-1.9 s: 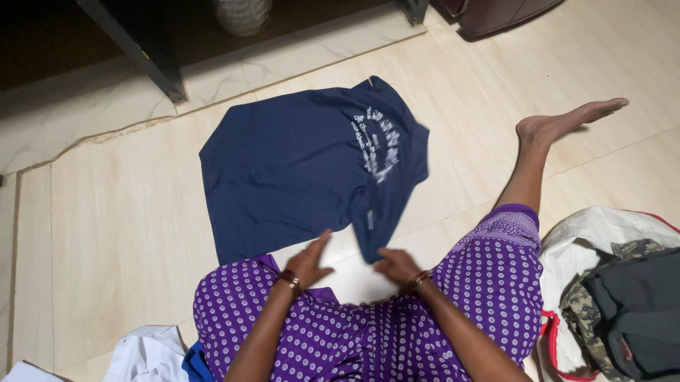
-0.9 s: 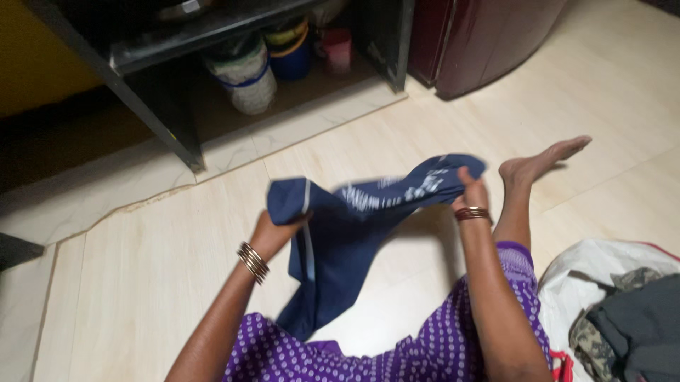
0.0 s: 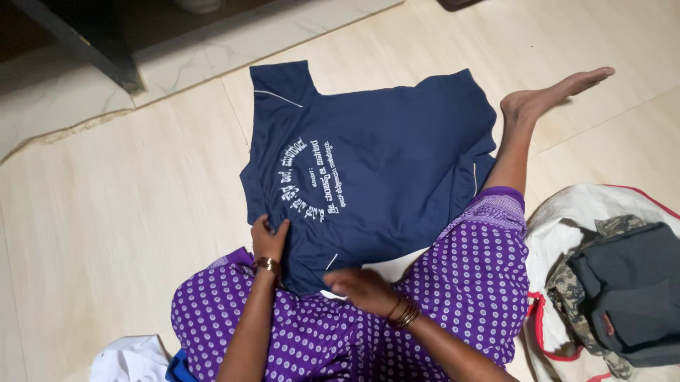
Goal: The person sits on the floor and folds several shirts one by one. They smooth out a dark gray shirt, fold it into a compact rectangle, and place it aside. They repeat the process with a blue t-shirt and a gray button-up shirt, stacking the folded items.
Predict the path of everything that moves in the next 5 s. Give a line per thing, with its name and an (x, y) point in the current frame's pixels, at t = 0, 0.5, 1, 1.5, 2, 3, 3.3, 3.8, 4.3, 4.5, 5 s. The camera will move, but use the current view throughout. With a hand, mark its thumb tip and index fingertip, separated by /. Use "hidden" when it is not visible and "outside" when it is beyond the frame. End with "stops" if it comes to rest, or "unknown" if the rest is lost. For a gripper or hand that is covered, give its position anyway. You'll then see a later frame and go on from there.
navy blue t-shirt: (377, 175) (360, 168) (364, 161) (358, 168) (346, 165) (342, 159) (341, 151) (354, 148) (349, 156) (354, 150) (348, 159)
left hand: (287, 223)/(266, 218) (284, 210)/(269, 191) (279, 205)/(264, 187) (290, 190)/(275, 174) (287, 155)/(269, 139) (296, 126)/(279, 110) (291, 123)/(278, 109) (296, 253)/(276, 232) (295, 263)/(292, 251) (284, 255)/(280, 246) (299, 283)/(297, 273)
right hand: (332, 287)/(325, 277) (389, 201)/(404, 181) (389, 193)/(401, 173) (398, 181)/(419, 163) (374, 142)/(392, 126) (373, 148)/(390, 131) (372, 140)/(388, 121) (455, 180)/(457, 177) (442, 196)/(449, 196) (457, 198)/(466, 194) (446, 200)/(452, 196)

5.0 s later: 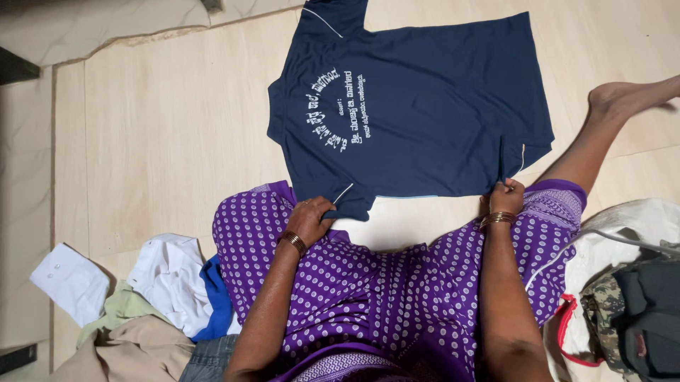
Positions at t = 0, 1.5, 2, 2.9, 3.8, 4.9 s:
navy blue t-shirt: (409, 111) (419, 108) (423, 108) (423, 113) (414, 116) (415, 111)
left hand: (332, 219)/(333, 210) (356, 219)/(352, 212) (358, 218)/(354, 212) (353, 225)/(350, 218) (299, 173)/(292, 160) (354, 235)/(336, 210)
right hand: (499, 179)/(507, 176) (482, 180)/(514, 176) (487, 182)/(518, 176) (514, 178)/(543, 182) (498, 184)/(527, 181) (504, 185)/(530, 183)

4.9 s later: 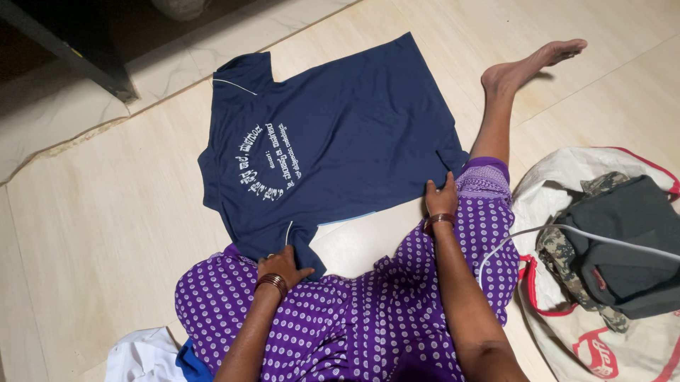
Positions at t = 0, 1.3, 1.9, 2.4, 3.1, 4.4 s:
navy blue t-shirt: (331, 143) (323, 153) (331, 153) (320, 159) (318, 164) (316, 164)
left hand: (312, 272)/(289, 254) (286, 246)/(290, 237) (251, 178)/(250, 172) (252, 224)/(240, 227) (222, 224)/(220, 229) (228, 212)/(226, 215)
right hand: (431, 183)/(452, 174) (444, 181)/(456, 173) (443, 137)/(453, 126) (382, 196)/(382, 184) (422, 156)/(442, 141) (351, 223)/(348, 209)

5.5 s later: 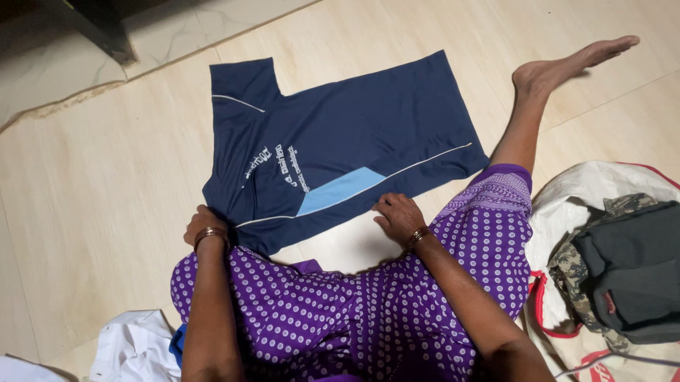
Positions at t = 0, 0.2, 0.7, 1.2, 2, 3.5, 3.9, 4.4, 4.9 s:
navy blue t-shirt: (345, 157) (346, 163) (349, 168) (355, 166) (349, 175) (329, 172) (345, 177) (346, 190) (337, 190)
left hand: (222, 220)/(207, 211) (257, 214)/(254, 194) (241, 155)/(238, 153) (243, 145)/(228, 142) (263, 213)/(268, 203) (199, 189)/(208, 183) (210, 188)/(219, 183) (229, 224)/(242, 214) (214, 217)/(227, 213)
right hand: (377, 219)/(377, 210) (381, 214)/(382, 204) (392, 199)/(398, 203) (395, 194)/(401, 201) (398, 187)/(403, 195) (422, 116)/(423, 106) (399, 108)/(401, 99) (435, 145)/(445, 133) (407, 168)/(418, 150)

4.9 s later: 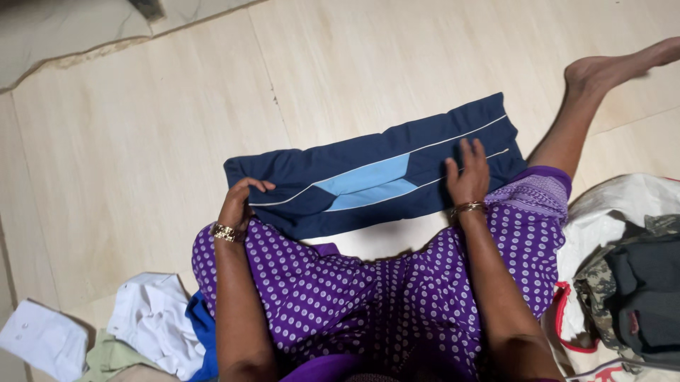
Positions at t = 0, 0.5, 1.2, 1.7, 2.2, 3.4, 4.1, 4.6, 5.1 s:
navy blue t-shirt: (374, 178) (375, 192) (361, 182) (363, 186) (374, 179) (371, 160) (372, 161) (364, 158) (365, 159)
left hand: (249, 193)/(262, 190) (281, 187)/(280, 183) (273, 172)/(267, 166) (264, 173)/(264, 186) (316, 177)/(301, 160) (258, 184)/(257, 191) (267, 182)/(270, 177) (270, 182)/(270, 186) (266, 154)/(259, 157)
right hand: (449, 163)/(464, 145) (317, 247)/(329, 199) (341, 138)/(340, 138) (303, 256)/(295, 245) (381, 202)/(381, 189) (386, 193)/(391, 169) (311, 181)/(304, 187) (317, 184)/(322, 175) (326, 191)/(329, 184)

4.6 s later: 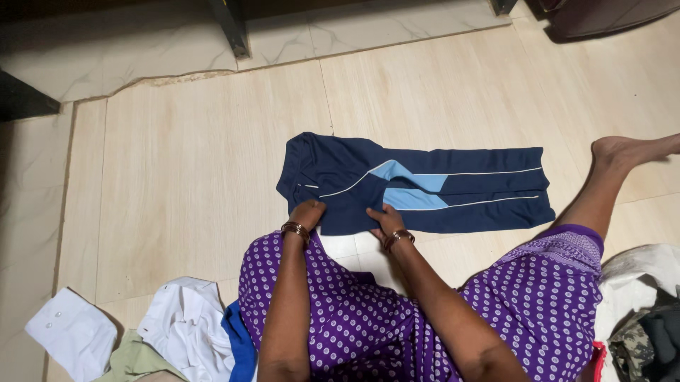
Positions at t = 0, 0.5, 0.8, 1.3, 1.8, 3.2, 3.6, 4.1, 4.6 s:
navy blue t-shirt: (414, 189) (413, 191) (419, 188) (420, 183) (415, 183) (415, 183) (408, 184) (401, 191) (438, 199)
left hand: (324, 200)/(321, 205) (322, 177)/(314, 179) (317, 154)/(302, 157) (302, 196)/(285, 185) (347, 206)/(328, 179) (340, 219)/(320, 186) (353, 213)/(354, 181) (383, 226)/(374, 198) (400, 223)/(391, 202)
right hand: (367, 207)/(371, 201) (372, 216)/(374, 212) (369, 212)/(378, 204) (387, 242)/(385, 224) (494, 215)/(510, 202) (484, 223)/(488, 211) (522, 198)/(530, 193) (515, 188)/(532, 192) (503, 172)/(515, 167)

